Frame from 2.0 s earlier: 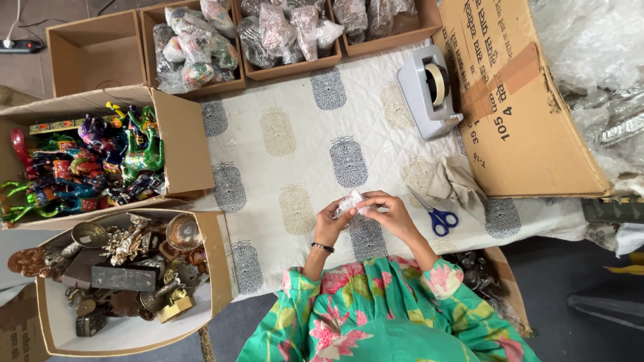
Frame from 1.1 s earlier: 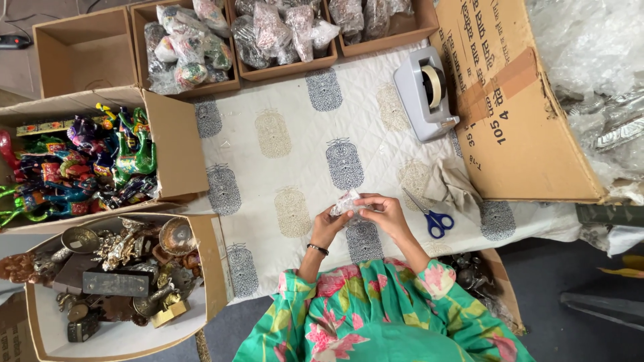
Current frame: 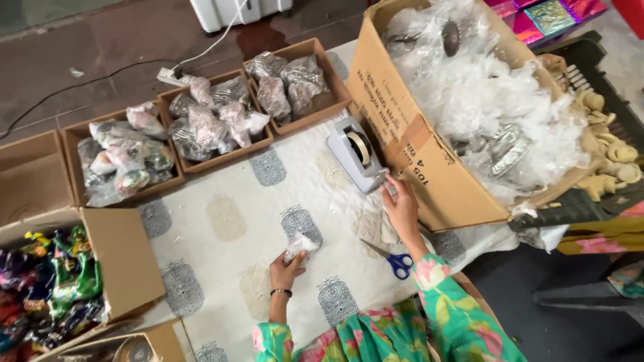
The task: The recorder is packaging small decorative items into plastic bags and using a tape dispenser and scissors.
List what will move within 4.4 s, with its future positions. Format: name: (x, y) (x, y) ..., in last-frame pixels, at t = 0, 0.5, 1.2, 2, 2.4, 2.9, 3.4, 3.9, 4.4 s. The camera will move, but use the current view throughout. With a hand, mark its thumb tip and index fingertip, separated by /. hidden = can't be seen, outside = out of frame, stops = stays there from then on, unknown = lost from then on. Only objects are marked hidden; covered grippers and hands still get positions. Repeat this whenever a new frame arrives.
right hand: (381, 188)/(386, 176) (378, 171)/(382, 169) (375, 171)/(378, 170) (386, 179)/(385, 174) (377, 168)/(380, 164) (373, 169)/(378, 170) (376, 174)/(376, 171) (376, 181)/(386, 175) (379, 186)/(389, 184)

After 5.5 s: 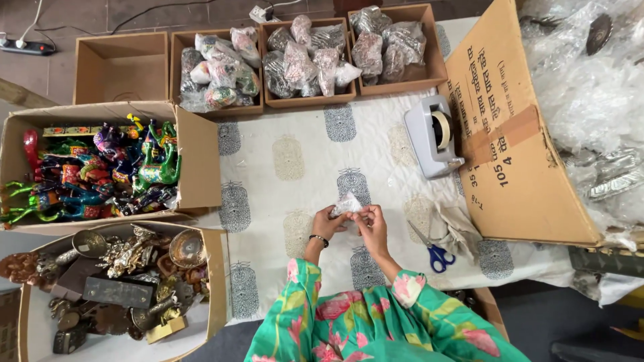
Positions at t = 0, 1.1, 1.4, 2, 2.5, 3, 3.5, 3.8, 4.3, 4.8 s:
blue-handled scissors: (431, 248) (431, 248) (431, 248) (412, 253) (407, 250) (391, 246) (376, 244) (376, 241) stops
left hand: (349, 214)/(345, 210) (349, 212)/(347, 211) (347, 208)/(346, 208) (350, 210)/(346, 206) (350, 212)/(340, 200) (350, 212)/(340, 197) (353, 213)/(347, 201) stops
right hand: (355, 215)/(362, 212) (357, 210)/(372, 224) (369, 227)/(382, 233) (413, 263)/(416, 250) (416, 268)/(426, 263) (390, 274)/(403, 259) (377, 268)/(391, 257) (380, 261)/(391, 252) stops

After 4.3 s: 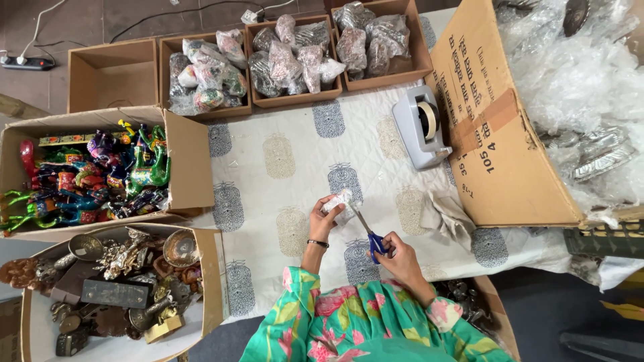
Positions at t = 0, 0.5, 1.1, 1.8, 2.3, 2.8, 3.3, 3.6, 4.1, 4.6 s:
small bubble-wrapped ornament: (337, 203) (340, 205) (333, 204) (316, 208) (252, 118) (256, 60) stops
blue-handled scissors: (370, 234) (368, 234) (384, 227) (404, 207) (407, 197) stops
left hand: (343, 206)/(336, 196) (345, 207)/(339, 197) (338, 206)/(331, 197) (315, 206)/(300, 202) (262, 123)/(240, 124) (295, 105)/(283, 84) (348, 179)/(355, 176) (314, 246)/(315, 237) (329, 225)/(326, 224) (330, 229)/(333, 227)
right hand: (370, 253)/(384, 246) (373, 253)/(382, 245) (378, 243)/(391, 234) (398, 224)/(402, 218) (400, 220)/(408, 219) (402, 212)/(409, 210) (397, 211)/(403, 210) (396, 212)/(404, 213) (387, 221)/(394, 213) (368, 230)/(369, 227)

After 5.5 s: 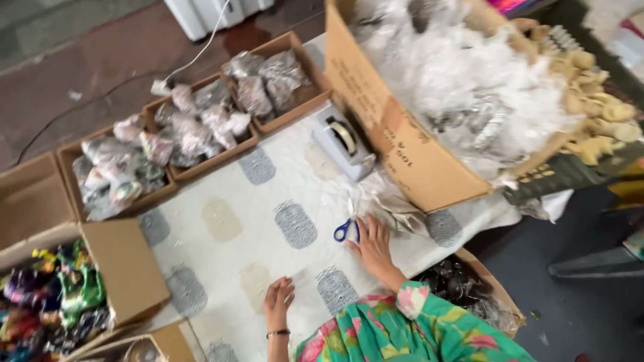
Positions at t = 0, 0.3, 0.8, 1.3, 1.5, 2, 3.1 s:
blue-handled scissors: (351, 223) (351, 231) (367, 245) (363, 222) (361, 214) (284, 135) (260, 135)
left hand: (283, 284)/(284, 279) (297, 286)/(298, 281) (259, 190)/(251, 184) (232, 133)/(228, 130) (230, 125)/(224, 117) (232, 122)/(234, 115) (223, 98)/(221, 89)
right hand: (347, 241)/(358, 216) (354, 250)/(345, 236) (365, 261)/(375, 245) unknown

